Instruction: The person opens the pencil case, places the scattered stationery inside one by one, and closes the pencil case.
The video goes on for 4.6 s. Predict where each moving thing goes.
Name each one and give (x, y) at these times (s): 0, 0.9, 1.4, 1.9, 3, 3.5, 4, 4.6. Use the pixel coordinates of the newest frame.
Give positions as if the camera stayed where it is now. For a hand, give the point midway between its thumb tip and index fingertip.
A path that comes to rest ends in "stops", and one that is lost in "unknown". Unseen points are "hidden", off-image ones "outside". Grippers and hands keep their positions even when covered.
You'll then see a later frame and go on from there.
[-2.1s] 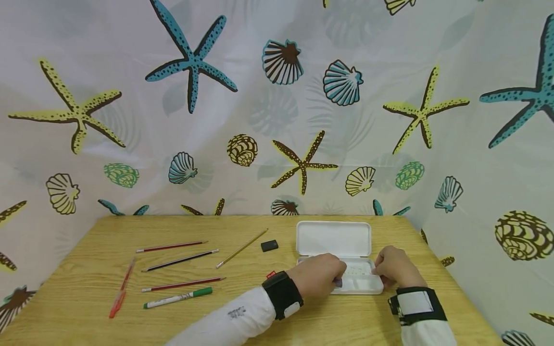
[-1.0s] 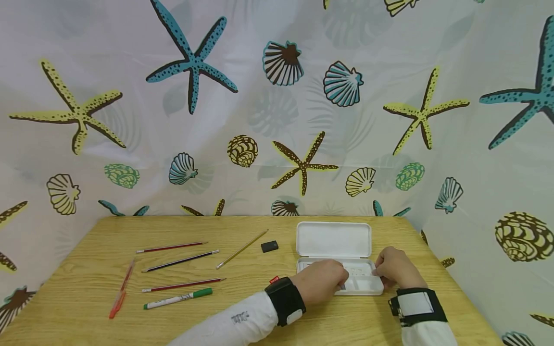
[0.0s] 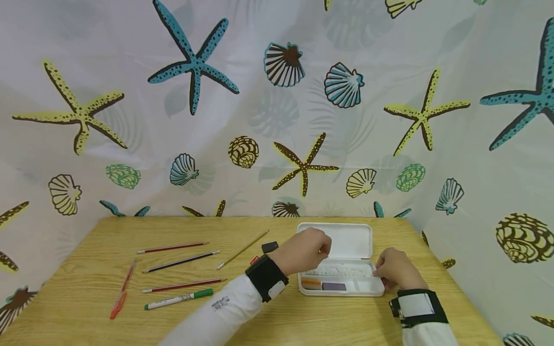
black eraser: (270, 247) (270, 247) hidden hidden (276, 248) (277, 247) (285, 241) (310, 243)
left hand: (325, 253) (286, 231) (280, 237) (277, 242) (275, 244) (275, 242) (284, 239) (306, 242)

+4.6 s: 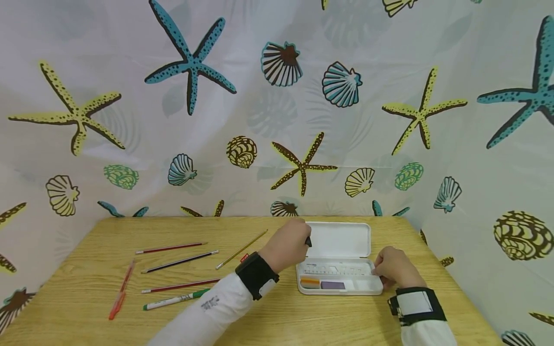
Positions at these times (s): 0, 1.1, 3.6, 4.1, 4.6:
black eraser: (308, 242) (357, 268) (370, 285) (370, 284) (366, 283)
left hand: (305, 241) (349, 265) (364, 273) (362, 275) (359, 267)

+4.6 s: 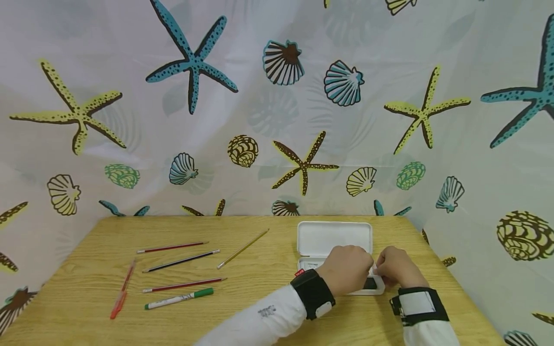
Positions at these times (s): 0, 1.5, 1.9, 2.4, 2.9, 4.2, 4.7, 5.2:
yellow pencil: (244, 248) (244, 248) (244, 248) (244, 248) (244, 248) (260, 240) (265, 233) (277, 228)
left hand: (361, 267) (282, 211) (260, 216) (256, 226) (252, 235) (251, 241) (254, 235) (260, 228)

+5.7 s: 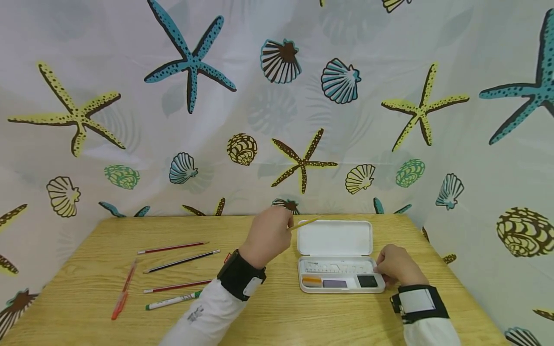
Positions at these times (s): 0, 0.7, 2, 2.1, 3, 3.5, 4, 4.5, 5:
yellow pencil: (299, 226) (337, 249) (351, 271) (352, 271) hidden hidden hidden hidden hidden
left hand: (287, 228) (323, 248) (338, 265) (339, 265) (340, 271) (340, 271) (329, 262) (296, 246) (253, 251)

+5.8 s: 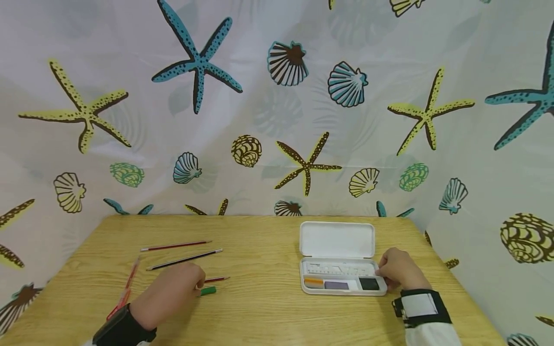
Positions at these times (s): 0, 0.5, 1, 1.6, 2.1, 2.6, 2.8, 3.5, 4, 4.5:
white marker with green cap: (207, 291) (207, 291) (204, 291) (202, 291) (213, 286) (242, 272) (258, 269) (301, 251) (319, 250) (336, 260)
left hand: (207, 287) (204, 294) (203, 289) (201, 290) (209, 286) (235, 272) (250, 268) (292, 250) (309, 248) (325, 258)

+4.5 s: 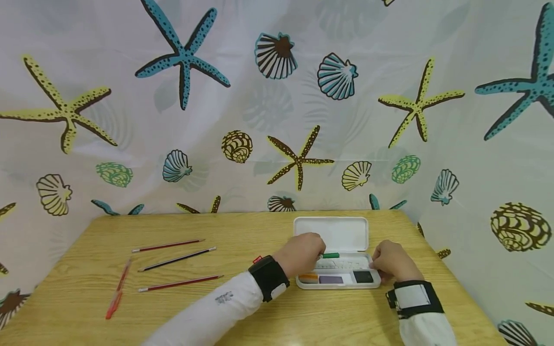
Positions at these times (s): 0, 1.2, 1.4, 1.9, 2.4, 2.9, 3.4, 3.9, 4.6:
white marker with green cap: (327, 256) (337, 266) (337, 266) (338, 267) (337, 267) (330, 267) stops
left hand: (319, 253) (329, 261) (330, 261) (330, 264) (329, 262) (329, 261) (326, 260) (306, 252) (280, 241)

